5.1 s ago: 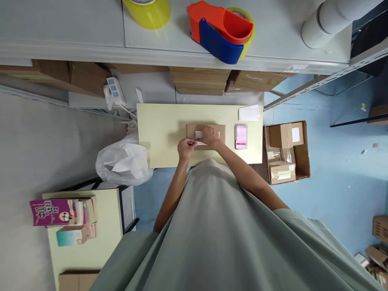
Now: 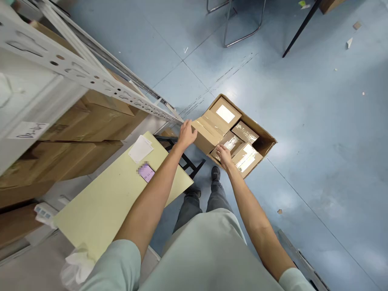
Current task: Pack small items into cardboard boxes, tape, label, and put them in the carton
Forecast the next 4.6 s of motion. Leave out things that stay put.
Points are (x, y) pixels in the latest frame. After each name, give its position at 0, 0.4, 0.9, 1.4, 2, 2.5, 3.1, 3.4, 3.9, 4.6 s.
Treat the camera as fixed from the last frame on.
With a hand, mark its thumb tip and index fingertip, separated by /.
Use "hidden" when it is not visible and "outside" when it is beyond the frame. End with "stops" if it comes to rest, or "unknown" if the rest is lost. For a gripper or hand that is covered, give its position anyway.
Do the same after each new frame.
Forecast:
left hand: (195, 130)/(192, 119) (193, 132)/(192, 119) (193, 138)/(192, 127) (179, 192)/(180, 180) outside outside outside outside outside outside
right hand: (217, 144)/(217, 141) (217, 146)/(220, 141) (208, 153)/(212, 148) (200, 186)/(201, 172) outside outside outside outside outside outside

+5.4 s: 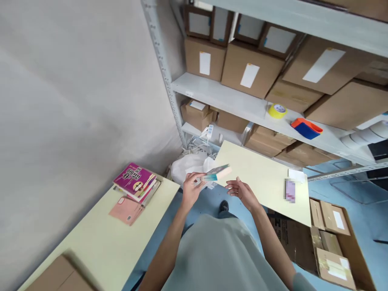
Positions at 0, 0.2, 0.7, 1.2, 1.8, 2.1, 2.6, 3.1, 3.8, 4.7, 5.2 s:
small teal and white book: (216, 173) (248, 174) (267, 162) (264, 159) (273, 162) (272, 162) (265, 161) (268, 166) (265, 163) (263, 164) (262, 169)
left hand: (206, 180)/(206, 176) (236, 172)/(240, 172) (269, 164)/(261, 161) (270, 161)/(260, 157) (273, 162)/(264, 154) (281, 162)/(273, 160) (278, 159)/(271, 158) (275, 167)/(267, 160) (273, 162)/(265, 158) (266, 159)/(262, 158) (272, 163)/(263, 167)
right hand: (237, 177)/(226, 184) (261, 169)/(251, 177) (279, 169)/(269, 170) (278, 165)/(272, 162) (287, 164)/(276, 161) (291, 163)/(277, 162) (282, 160)/(274, 159) (282, 161)/(272, 163) (281, 161)/(273, 159) (285, 163)/(281, 160) (285, 163)/(277, 168)

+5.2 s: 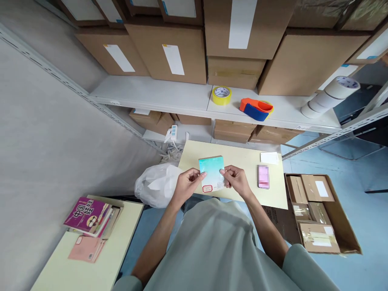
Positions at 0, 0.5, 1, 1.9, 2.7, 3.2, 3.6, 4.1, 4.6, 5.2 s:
small teal and white book: (212, 174) (213, 171) (222, 172) (197, 176) (204, 169) (189, 152) stops
white foam wrapping sheet: (165, 182) (165, 182) (165, 182) (165, 182) (165, 182) (160, 178) (162, 176) (132, 167) (115, 175) (118, 174)
left hand: (205, 174)/(201, 179) (202, 173)/(204, 166) (225, 185)/(228, 179) unknown
right hand: (221, 170)/(221, 173) (229, 165)/(222, 170) (220, 176)/(217, 171) (196, 189)/(199, 180) (204, 170)/(205, 169) (194, 167)/(199, 166) (178, 177)/(184, 177) (149, 164)/(157, 163) (137, 180)/(147, 173) (146, 169)/(154, 173)

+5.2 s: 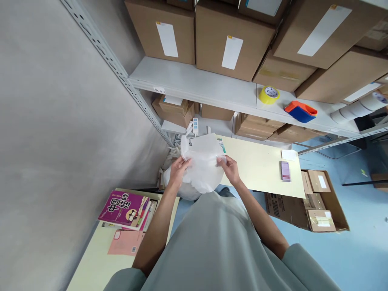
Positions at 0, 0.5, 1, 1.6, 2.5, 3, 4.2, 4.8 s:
white foam wrapping sheet: (203, 162) (199, 161) (196, 160) (238, 143) (266, 154) (260, 152) (249, 159) (250, 160)
left hand: (192, 159)/(190, 157) (181, 155)/(182, 163) (175, 152)/(177, 163) (217, 149)/(216, 154) (246, 162)/(246, 163) (245, 165)/(244, 166) (245, 167)/(237, 156) (247, 167)/(241, 157)
right hand: (218, 158)/(217, 162) (218, 151)/(222, 163) (217, 165)/(213, 166) (252, 158)/(250, 162) (278, 155)/(274, 160) (270, 156)/(267, 160) (260, 169)/(262, 161) (251, 165)/(254, 157)

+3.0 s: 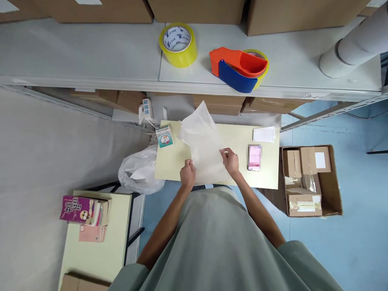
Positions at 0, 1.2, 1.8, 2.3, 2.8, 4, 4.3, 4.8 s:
small teal and white book: (164, 137) (164, 137) (164, 137) (164, 137) (164, 137) (189, 145) (218, 156) (215, 157)
white foam wrapping sheet: (205, 145) (202, 152) stops
left hand: (190, 163)/(192, 162) (200, 161)/(192, 147) (203, 160)/(197, 147) (194, 160)/(191, 149) (174, 148)/(174, 142) (183, 145)/(184, 147) (212, 155)/(210, 156) (211, 158)/(208, 160)
right hand: (221, 149)/(221, 153) (219, 162)/(225, 150) (208, 158)/(214, 146) (212, 162)/(219, 149) (182, 156)/(187, 142) (195, 153)/(196, 151) (221, 164)/(220, 164) (221, 165)/(220, 165)

